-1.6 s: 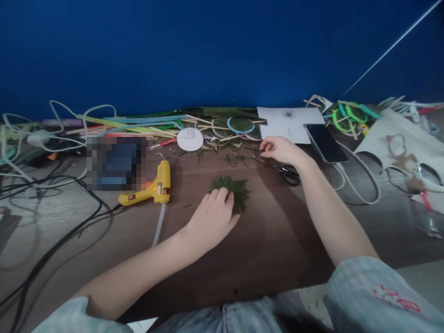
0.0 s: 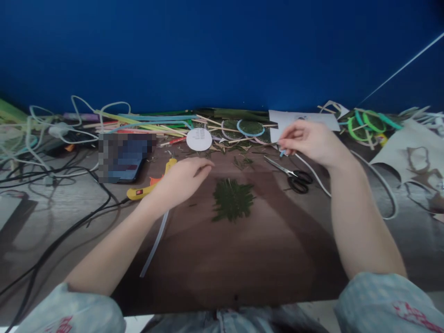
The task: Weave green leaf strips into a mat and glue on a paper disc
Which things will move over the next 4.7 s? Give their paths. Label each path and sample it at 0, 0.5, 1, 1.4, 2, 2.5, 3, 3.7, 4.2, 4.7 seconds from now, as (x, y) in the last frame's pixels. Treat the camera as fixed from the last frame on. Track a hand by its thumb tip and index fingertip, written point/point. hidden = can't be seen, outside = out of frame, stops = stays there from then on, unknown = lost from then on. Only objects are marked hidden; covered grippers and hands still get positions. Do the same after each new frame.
thin green leaf strip: (273, 144) (228, 172) (244, 156) (246, 157) (239, 166) (238, 172) stops
left hand: (211, 168)/(214, 167) (221, 171)/(222, 184) (221, 180)/(221, 181) (244, 231)/(242, 206) (223, 195)/(220, 183) (225, 196)/(223, 186) (225, 196)/(223, 186) (220, 191)/(222, 186) (222, 193)/(221, 185) (223, 194)/(222, 187)
right hand: (277, 144)/(281, 142) (238, 171)/(231, 173) (253, 154)/(252, 158) (257, 159)/(256, 160) (251, 171)/(252, 174) stops

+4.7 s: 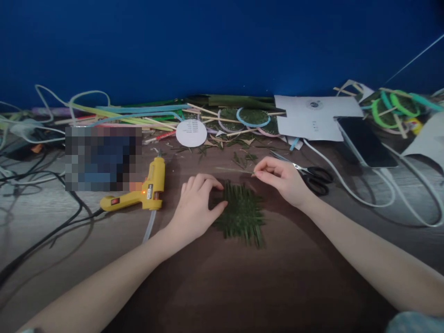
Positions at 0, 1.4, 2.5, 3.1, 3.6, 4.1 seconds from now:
thin green leaf strip: (239, 171) (238, 188) (237, 196) (237, 198) (237, 197) (230, 196)
left hand: (221, 201)/(219, 192) (219, 201)/(217, 195) (221, 201)/(220, 196) (221, 201)/(223, 201) (222, 201)/(224, 203) (225, 199)/(225, 205)
right hand: (255, 174)/(257, 178) (254, 187)/(258, 192) (251, 199)/(260, 202) (251, 201)/(261, 203) (251, 197)/(260, 203) (236, 192)/(235, 199)

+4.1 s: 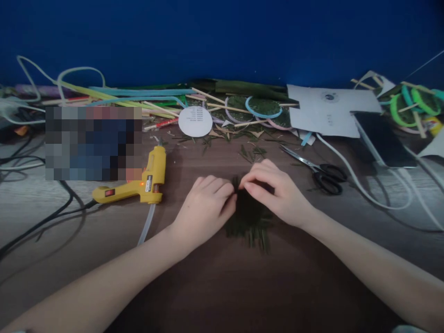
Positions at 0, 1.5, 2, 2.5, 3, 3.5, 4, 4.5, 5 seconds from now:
right hand: (246, 187)/(244, 194) (247, 191)/(240, 193) (244, 191)/(236, 190) (243, 193)/(235, 192) (245, 195)/(236, 192) (252, 192)/(242, 198) (250, 196)/(240, 204) (257, 198)/(242, 207) (251, 191)/(247, 188)

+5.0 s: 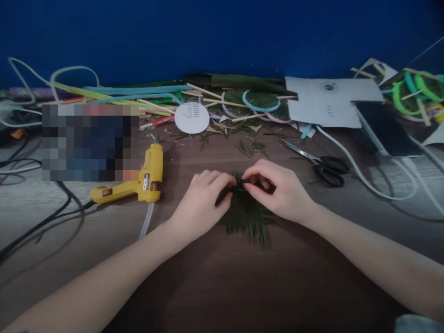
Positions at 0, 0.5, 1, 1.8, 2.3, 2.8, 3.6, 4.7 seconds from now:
left hand: (226, 193)/(232, 191) (224, 193)/(229, 188) (223, 193)/(228, 189) (227, 191)/(225, 189) (226, 190)/(223, 191) (225, 193)/(230, 192) (226, 193)/(233, 192) (233, 191)/(232, 197)
right hand: (249, 185)/(246, 183) (238, 188)/(239, 190) (238, 181)/(240, 181) (241, 185)/(241, 180) (240, 186)/(241, 180) (244, 182)/(245, 179) (252, 185)/(261, 184) (243, 179)/(242, 187)

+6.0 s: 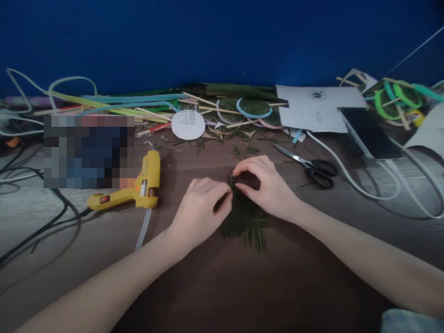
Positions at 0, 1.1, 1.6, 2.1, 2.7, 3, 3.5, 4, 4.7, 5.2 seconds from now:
left hand: (226, 195)/(228, 200) (225, 195)/(229, 199) (225, 195)/(229, 200) (224, 195)/(228, 200) (224, 195)/(228, 199) (224, 194)/(227, 200) (225, 196)/(229, 199) (225, 196)/(228, 199) (223, 195)/(228, 198) (229, 204)/(234, 199)
right hand: (240, 183)/(237, 180) (241, 181)/(239, 175) (235, 184)/(236, 179) (237, 182)/(239, 181) (241, 181)/(239, 182) (244, 184)/(241, 188) (245, 187)/(237, 187) (246, 188)/(240, 189) (248, 198)/(240, 198) (244, 201)/(240, 206)

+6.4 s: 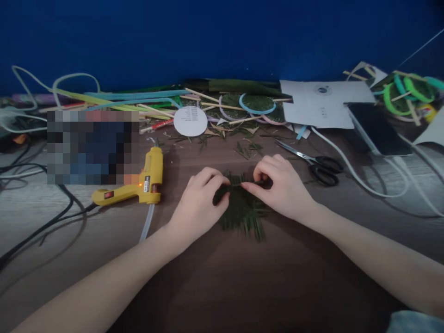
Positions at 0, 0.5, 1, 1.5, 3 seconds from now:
right hand: (244, 182)/(264, 184) (247, 183)/(263, 188) (247, 179)/(257, 187) (242, 178)/(239, 180) (245, 184)/(239, 182)

